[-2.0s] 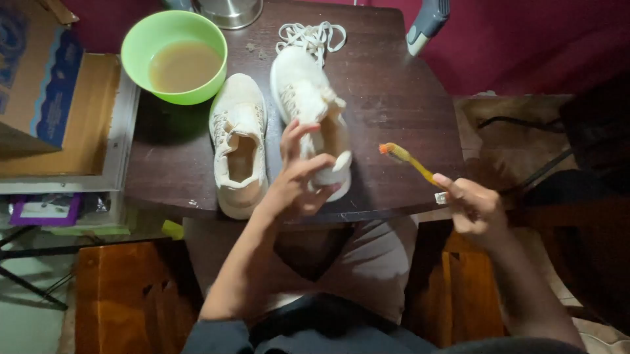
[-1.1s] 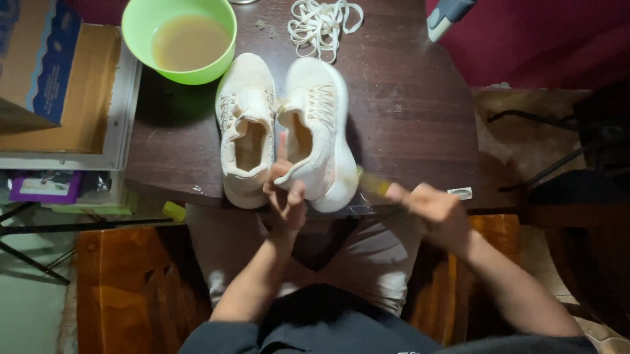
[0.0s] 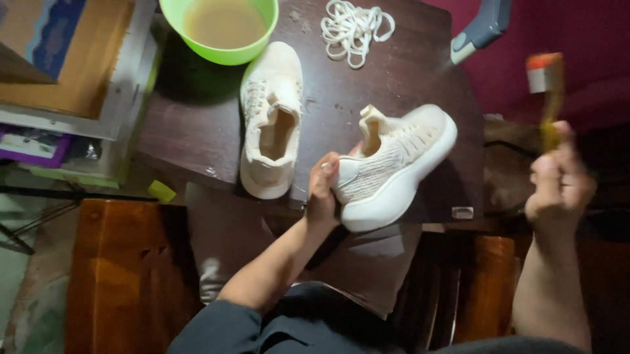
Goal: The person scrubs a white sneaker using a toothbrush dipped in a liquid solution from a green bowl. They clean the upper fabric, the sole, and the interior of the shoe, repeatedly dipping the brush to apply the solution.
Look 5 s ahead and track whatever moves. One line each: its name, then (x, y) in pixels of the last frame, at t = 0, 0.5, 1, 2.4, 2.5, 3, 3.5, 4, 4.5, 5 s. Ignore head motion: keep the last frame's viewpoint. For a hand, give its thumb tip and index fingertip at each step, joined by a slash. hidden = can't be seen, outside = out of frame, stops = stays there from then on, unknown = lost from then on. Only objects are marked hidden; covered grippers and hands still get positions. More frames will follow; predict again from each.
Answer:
white knit sneaker: (396, 165) (336, 233) (298, 253) (324, 235) (322, 228) (320, 226) (348, 190) (338, 196) (332, 199) (334, 201)
yellow toothbrush: (552, 110) (331, 20) (253, 10) outside (264, 17) (396, 118) (436, 168) (397, 180) (395, 179) (403, 177)
left hand: (336, 159)/(337, 176) (242, 231)/(269, 198) (264, 262)/(270, 220) (356, 240)/(358, 215) (358, 239)/(367, 213) (390, 234)/(399, 227) (415, 201)/(420, 202) (418, 208)/(419, 198) (406, 214)/(419, 201) (406, 213)/(419, 205)
right hand: (548, 161)/(557, 125) (372, 41)/(344, 27) (279, 4)/(284, 19) (293, 26)/outside (292, 39)/(271, 17) (424, 139)/(406, 121) (464, 189)/(450, 168) (455, 190)/(413, 176) (469, 191)/(412, 178) (467, 181)/(419, 176)

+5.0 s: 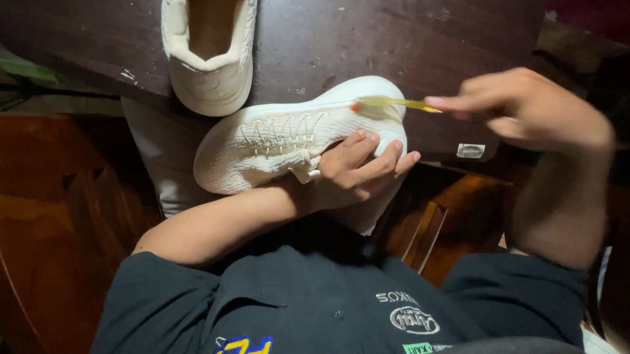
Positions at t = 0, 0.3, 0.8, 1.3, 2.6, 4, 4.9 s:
yellow toothbrush: (404, 103) (387, 98) (371, 95) (379, 107) (377, 106) (388, 112) (437, 125)
left hand: (395, 162)/(415, 154) (402, 160)/(413, 154) (411, 153)/(412, 153) (404, 157)/(411, 157) (408, 156)/(412, 155) (404, 169)/(408, 162) (410, 160)/(414, 158)
right hand: (491, 118)/(427, 105) (480, 122)/(406, 97) (457, 112)/(390, 96) (469, 139)/(399, 106) (473, 137)/(396, 110) (467, 126)/(405, 108) (505, 167)/(454, 131)

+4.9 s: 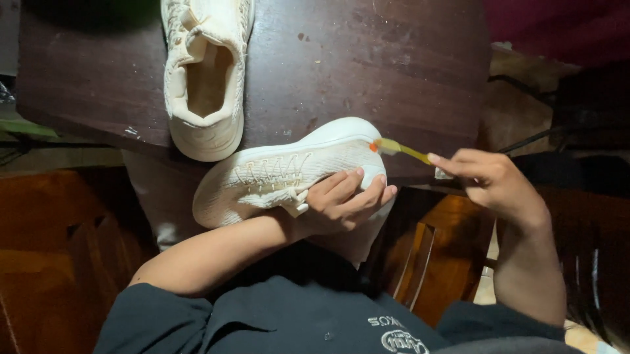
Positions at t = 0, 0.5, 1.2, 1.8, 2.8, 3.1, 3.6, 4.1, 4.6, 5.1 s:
white knit sneaker: (290, 175) (296, 173) (300, 172) (295, 174) (296, 173) (301, 171) stops
yellow toothbrush: (413, 154) (414, 164) (366, 150) (351, 151) (384, 149) (416, 164) (382, 150) (399, 128) (386, 155) (384, 136)
right hand: (478, 188)/(429, 159) (452, 185)/(426, 172) (417, 173)/(382, 158) (401, 161)/(368, 154) (449, 183)/(399, 155) (469, 196)/(432, 170) (440, 182)/(399, 153) (450, 173)/(417, 136) (452, 202)/(405, 163) (416, 175)/(399, 142)

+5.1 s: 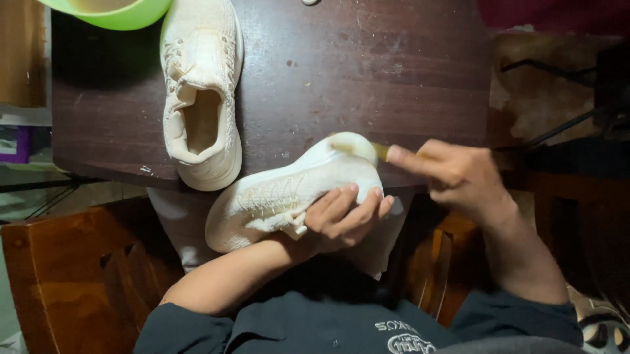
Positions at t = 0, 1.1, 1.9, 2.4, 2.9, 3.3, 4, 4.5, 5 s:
white knit sneaker: (293, 196) (297, 196) (310, 197) (380, 165) (334, 195) (300, 190) stops
yellow toothbrush: (376, 150) (359, 143) (519, 0) (466, 60) (422, 111) (393, 143) (409, 139) (417, 150) (407, 166)
left hand: (386, 196)/(383, 195) (387, 198)/(388, 197) (390, 186)/(390, 190) (370, 201)/(368, 196) (409, 190)/(422, 189) (396, 193)/(407, 187) (396, 193)/(397, 187) (395, 191)/(396, 188) (391, 193)/(398, 190)
right hand: (412, 187)/(391, 155) (424, 155)/(379, 151) (462, 86)/(507, 15) unknown

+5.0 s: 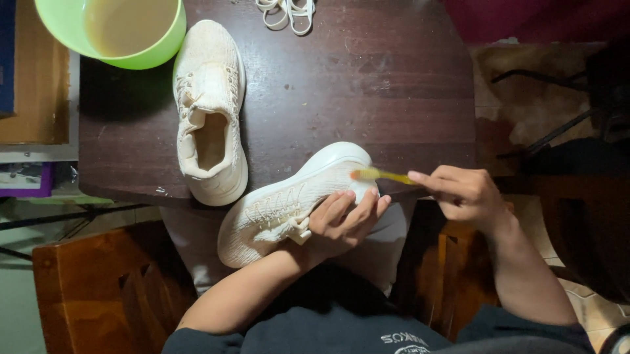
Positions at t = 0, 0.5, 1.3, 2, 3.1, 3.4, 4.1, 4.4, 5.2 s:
white knit sneaker: (295, 205) (297, 206) (298, 206) (311, 190) (308, 191) (305, 191) (303, 190) (307, 184) (303, 200)
yellow toothbrush: (393, 176) (388, 161) (388, 180) (419, 153) (387, 172) (380, 192) (379, 188) (369, 193) (400, 149)
left hand: (377, 200)/(383, 197) (381, 202)/(384, 199) (379, 201)/(382, 199) (358, 212)/(369, 203) (368, 210)/(374, 208) (363, 208)/(371, 205) (360, 205)/(368, 200) (348, 207)/(355, 204) (295, 121)/(285, 105)
right hand: (436, 190)/(409, 177) (433, 179)/(404, 163) (429, 189)/(403, 178) (440, 181)/(432, 164) (428, 201)/(406, 180) (421, 218)/(399, 197) (414, 218)/(395, 201) (407, 221)/(393, 198) (424, 178)/(415, 160)

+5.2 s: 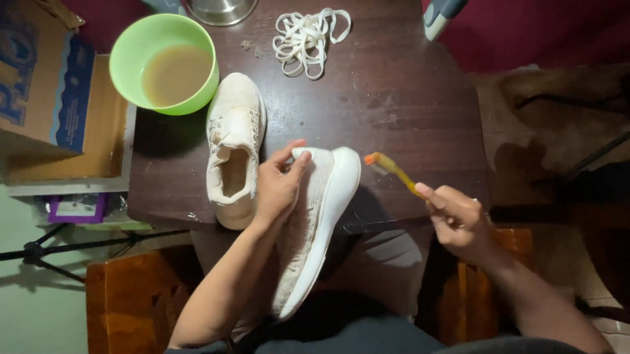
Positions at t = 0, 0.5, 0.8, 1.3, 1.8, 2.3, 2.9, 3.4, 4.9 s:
white knit sneaker: (315, 226) (316, 240) (317, 242) (318, 243) (316, 243) (316, 245) (317, 247) (316, 244) (321, 252)
yellow toothbrush: (404, 178) (364, 182) (355, 207) (349, 224) (371, 190) (350, 223) (351, 221) (361, 229) (322, 98)
left hand: (307, 155)/(298, 141) (322, 168)/(321, 154) (315, 166)/(312, 155) (318, 167)/(314, 155) (315, 169)/(316, 156) (317, 175)/(316, 164) (322, 176)/(321, 167) (319, 175)/(319, 166) (320, 167)/(311, 164)
right hand: (429, 205)/(418, 187) (409, 210)/(375, 190) (407, 231)/(363, 211) (391, 267)/(365, 228) (413, 222)/(383, 196) (396, 258)/(361, 228) (405, 259)/(360, 227) (416, 264)/(377, 235) (364, 140)/(340, 111)

